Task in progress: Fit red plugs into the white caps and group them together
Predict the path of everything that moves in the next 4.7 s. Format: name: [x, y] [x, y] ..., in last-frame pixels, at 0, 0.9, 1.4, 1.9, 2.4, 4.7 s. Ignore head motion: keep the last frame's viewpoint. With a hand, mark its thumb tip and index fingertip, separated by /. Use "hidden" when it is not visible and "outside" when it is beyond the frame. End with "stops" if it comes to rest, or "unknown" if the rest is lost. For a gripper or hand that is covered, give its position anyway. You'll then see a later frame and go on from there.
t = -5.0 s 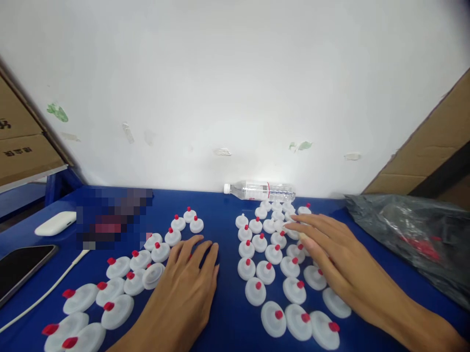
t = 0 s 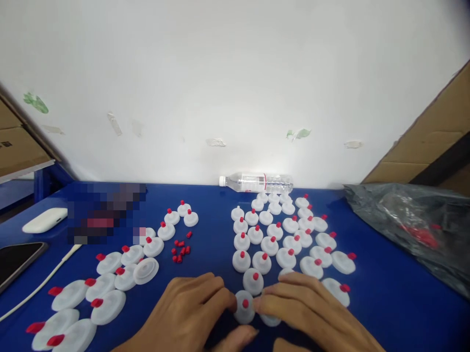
white cap: [245, 306] [253, 284] stops
small red plug: [245, 303] [257, 279] stops
left hand: [246, 316]/[233, 313] [192, 246]/[192, 240] [182, 250]/[196, 243] [204, 258]/[217, 257] [214, 266]/[230, 262] [219, 291]/[222, 297]
right hand: [284, 326]/[257, 323] [253, 315]/[238, 274] [284, 284]/[261, 253] [271, 233]/[258, 214] [268, 224]/[258, 225] unknown

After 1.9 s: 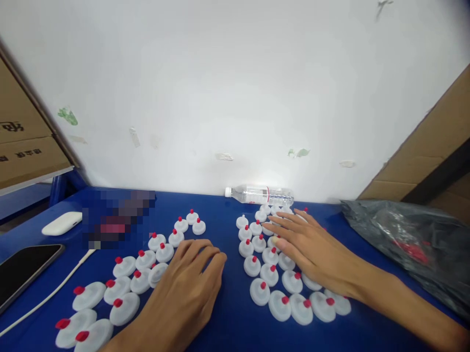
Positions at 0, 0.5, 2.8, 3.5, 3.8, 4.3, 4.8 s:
white cap: hidden [268, 225] hidden [267, 225] [277, 220] hidden hidden
left hand: [216, 264]/[227, 264] [226, 271]/[241, 268] [232, 294]/[234, 300] [198, 257]/[196, 250] [189, 262]/[193, 263] [202, 259]/[216, 250] [210, 258]/[217, 261]
right hand: [276, 243]/[263, 225] [274, 235]/[263, 235] unknown

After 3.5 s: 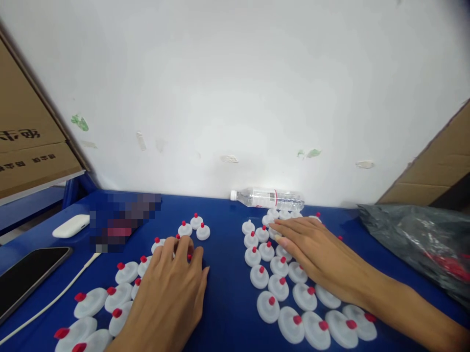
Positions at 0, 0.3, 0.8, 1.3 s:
white cap: [275, 232] [287, 226] hidden hidden
left hand: [202, 264]/[200, 257] [192, 269]/[197, 270] [206, 267]/[220, 257] [214, 267]/[221, 269]
right hand: [282, 241]/[269, 231] [291, 227]/[282, 230] [317, 208]/[317, 215] [309, 214]/[306, 214]

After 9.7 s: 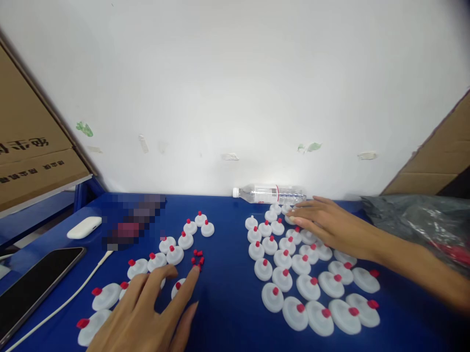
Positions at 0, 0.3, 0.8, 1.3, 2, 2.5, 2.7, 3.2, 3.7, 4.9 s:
white cap: [293, 215] [305, 210] [308, 218] [282, 252] [275, 284] [284, 262] [287, 255] [294, 239] [292, 216] hidden
right hand: [295, 220]/[285, 221] [298, 214]/[297, 205] [302, 223]/[289, 215] [296, 263]/[262, 251] [280, 301]/[257, 278] unknown

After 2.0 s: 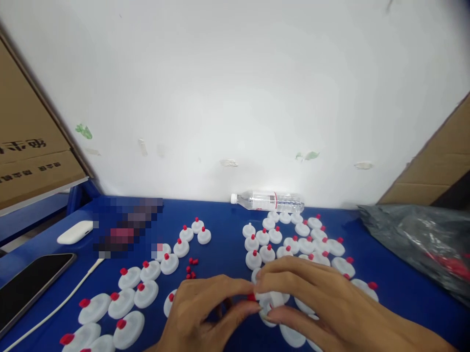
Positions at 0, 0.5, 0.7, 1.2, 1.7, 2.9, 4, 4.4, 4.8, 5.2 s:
white cap: [272, 298] [281, 275] [285, 267] [292, 250] [290, 225] hidden hidden hidden hidden hidden
white cap: hidden hidden hidden hidden hidden [276, 221] [250, 273] [271, 219] [267, 219] [265, 223]
small red plug: hidden hidden hidden hidden hidden hidden [230, 275] [266, 207] [267, 211] [266, 217]

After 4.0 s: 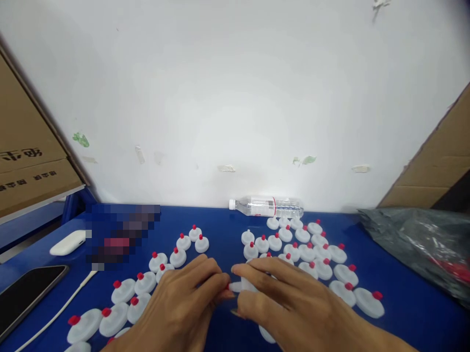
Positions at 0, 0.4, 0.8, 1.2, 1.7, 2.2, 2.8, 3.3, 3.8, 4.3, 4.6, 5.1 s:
white cap: [247, 286] [269, 226] [265, 225] [263, 230] stops
white cap: hidden hidden hidden hidden [297, 224] [279, 238] [255, 291] [256, 290] [256, 289] [292, 219] [298, 219] hidden
small red plug: [227, 287] [263, 214] [265, 218] [265, 223] stops
small red plug: hidden hidden hidden hidden hidden hidden hidden [235, 285] [264, 239] [285, 207] [298, 210] hidden
left hand: [220, 287]/[230, 299] [176, 248]/[183, 257] [182, 260]/[179, 273] [183, 261]/[182, 274] [206, 262]/[215, 265] [210, 281]/[236, 270] unknown
right hand: [259, 295]/[239, 307] [271, 236]/[257, 227] [271, 240]/[260, 224] [288, 213]/[282, 212] [300, 219]/[300, 221] [275, 243]/[265, 239] [274, 289]/[234, 276] [269, 280]/[228, 272] [257, 294]/[225, 294] [289, 223]/[280, 220] [297, 218]/[291, 224] [295, 227]/[292, 229]

